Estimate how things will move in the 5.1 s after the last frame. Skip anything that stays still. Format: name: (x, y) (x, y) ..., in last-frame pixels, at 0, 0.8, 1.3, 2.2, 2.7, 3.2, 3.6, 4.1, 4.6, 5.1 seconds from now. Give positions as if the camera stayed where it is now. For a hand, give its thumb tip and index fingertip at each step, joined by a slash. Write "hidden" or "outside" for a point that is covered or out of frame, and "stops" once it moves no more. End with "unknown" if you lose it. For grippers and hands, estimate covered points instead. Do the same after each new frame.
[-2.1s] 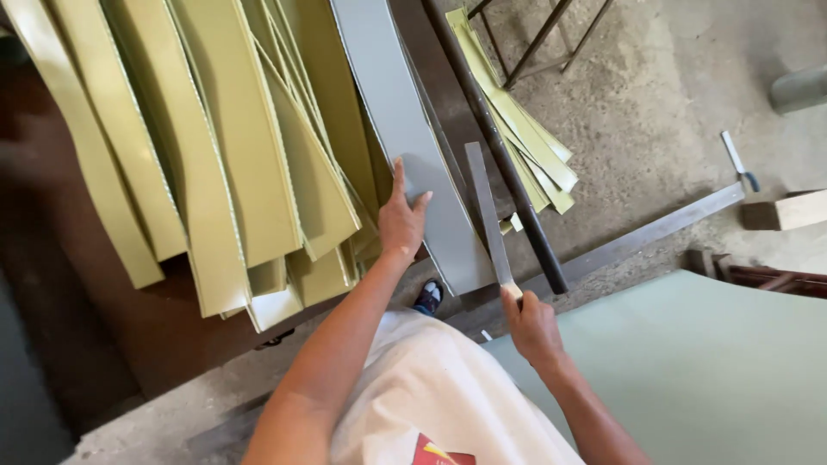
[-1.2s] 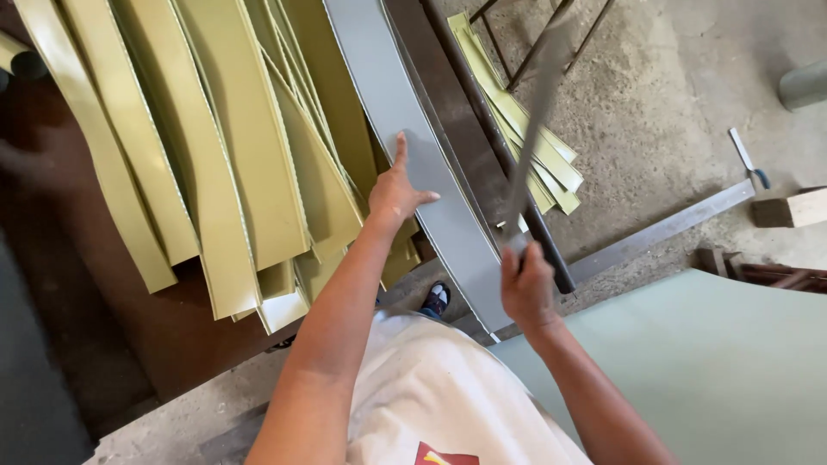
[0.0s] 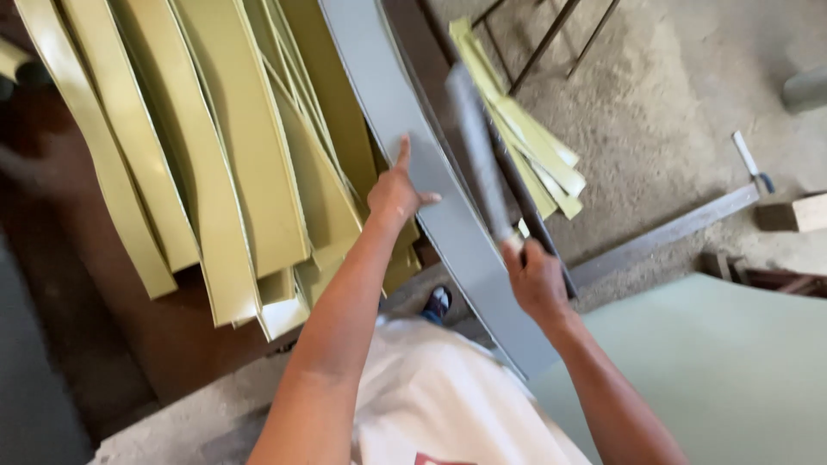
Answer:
long curved gray sheet-metal strip: (416, 152) (420, 161) (428, 190) (434, 192) (437, 206) (448, 228) (435, 231) (437, 221) (435, 218) (441, 235)
flat steel slapper bar with black handle: (488, 181) (509, 177) (498, 173) (552, 158) (475, 219) (495, 208) (474, 168) (452, 134) (504, 117) (468, 119)
left hand: (433, 208)/(396, 137) (433, 202)/(397, 131) (430, 196)/(385, 128) (429, 197)/(388, 122) (430, 199)/(388, 127) (434, 212)/(390, 143) (409, 176)/(376, 86) (410, 179)/(376, 85) (409, 175)/(374, 80) (401, 172)/(374, 76)
right hand: (502, 247)/(521, 266) (505, 264)/(522, 279) (512, 259)/(525, 273) (515, 254)/(527, 271) (496, 271)/(513, 285) (500, 274)/(515, 289) (484, 253)/(492, 265) (468, 209)/(487, 226) (478, 221)/(491, 234) (484, 201)/(496, 223)

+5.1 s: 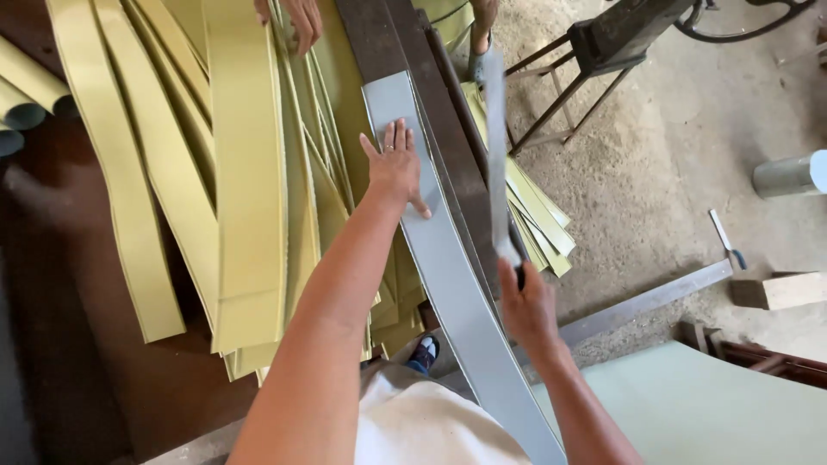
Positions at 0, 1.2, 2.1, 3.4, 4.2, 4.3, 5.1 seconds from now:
long curved gray sheet-metal strip: (455, 287) (454, 260) (460, 261) (405, 298) (396, 136) (409, 147) (394, 169)
flat steel slapper bar with black handle: (498, 181) (457, 117) (446, 133) (521, 250) (468, 306) (468, 306) (471, 312)
left hand: (423, 220)/(408, 125) (429, 212)/(409, 121) (432, 207)/(409, 112) (323, 385)/(304, 401) (440, 252)/(418, 215) (454, 262)/(431, 221) (450, 245)/(435, 215)
right hand: (505, 262)/(514, 284) (467, 190)/(482, 207) (466, 191)/(481, 209) (531, 327)/(541, 330) (478, 370)/(491, 380) (473, 369)/(486, 377) (489, 373)/(497, 379)

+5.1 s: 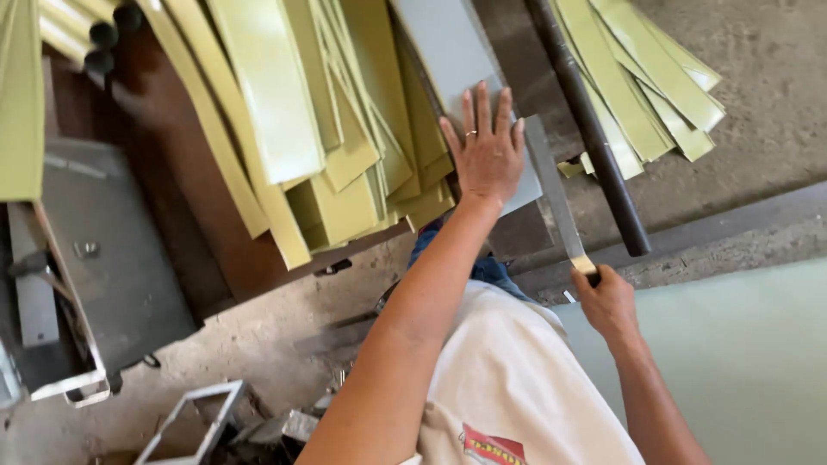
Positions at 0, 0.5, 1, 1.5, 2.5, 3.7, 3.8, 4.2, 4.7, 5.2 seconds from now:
long curved gray sheet-metal strip: (446, 39) (471, 47) (458, 14) (463, 14) (463, 25) (461, 17) (462, 13) (458, 20) (468, 46) (464, 27)
flat steel slapper bar with black handle: (558, 207) (580, 192) (587, 291) (623, 301) (566, 246) (679, 123) (554, 192) (561, 171) (591, 237) (550, 219)
left hand: (520, 126)/(502, 91) (520, 135)/(511, 98) (519, 139)/(511, 101) (519, 147)/(514, 107) (512, 146)/(509, 106) (509, 121)/(497, 82) (507, 122)/(496, 83) (504, 123)/(494, 85) (505, 117)/(492, 81) (503, 113)/(490, 79)
right hand: (574, 273)/(587, 280) (590, 260)/(607, 271) (606, 335)/(608, 370) (608, 328)/(603, 360) (583, 278)/(589, 306) (633, 205)/(617, 231) (586, 221)/(588, 245) (577, 229)/(584, 254) (582, 306)/(583, 332) (568, 285)/(583, 306)

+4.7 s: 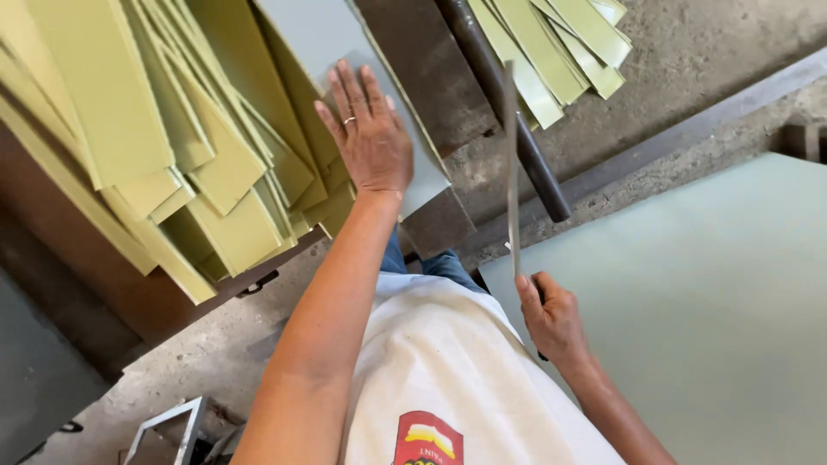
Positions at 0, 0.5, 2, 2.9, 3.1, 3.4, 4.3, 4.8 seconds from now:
long curved gray sheet-metal strip: (323, 32) (310, 11) outside outside outside (309, 10) (414, 93) (412, 74)
flat steel slapper bar with black handle: (513, 207) (467, 199) (542, 147) (459, 138) (436, 146) (483, 109) (597, 249) (521, 230)
left hand: (391, 103)/(365, 65) (387, 99)/(361, 63) (388, 79)/(364, 36) (384, 81)/(361, 36) (386, 83)/(363, 36) (388, 84)/(361, 40) (478, 182)/(440, 80) (478, 195)/(442, 79)
right hand: (518, 281)/(526, 304) (498, 264)/(519, 280) (548, 243)/(542, 271) (494, 195)/(506, 227) (485, 191)/(497, 226) (450, 206)/(488, 222) (575, 320)/(594, 337) (560, 300)/(562, 326)

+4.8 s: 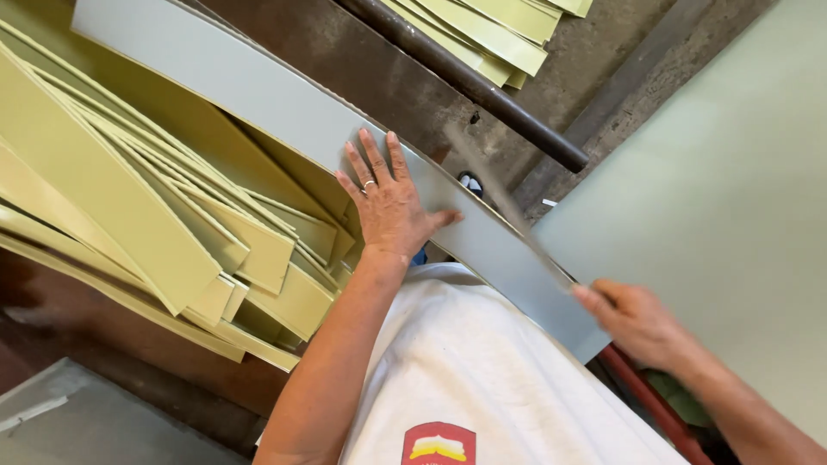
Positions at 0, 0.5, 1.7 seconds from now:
long curved gray sheet-metal strip: (355, 142) (349, 144) (347, 162)
flat steel slapper bar with black handle: (523, 230) (607, 156) (544, 67)
left hand: (462, 220)/(384, 133) (463, 219)/(378, 136) (409, 200)/(309, 120)
right hand: (586, 290)/(601, 312) (602, 254)/(609, 287) (556, 182)/(564, 211)

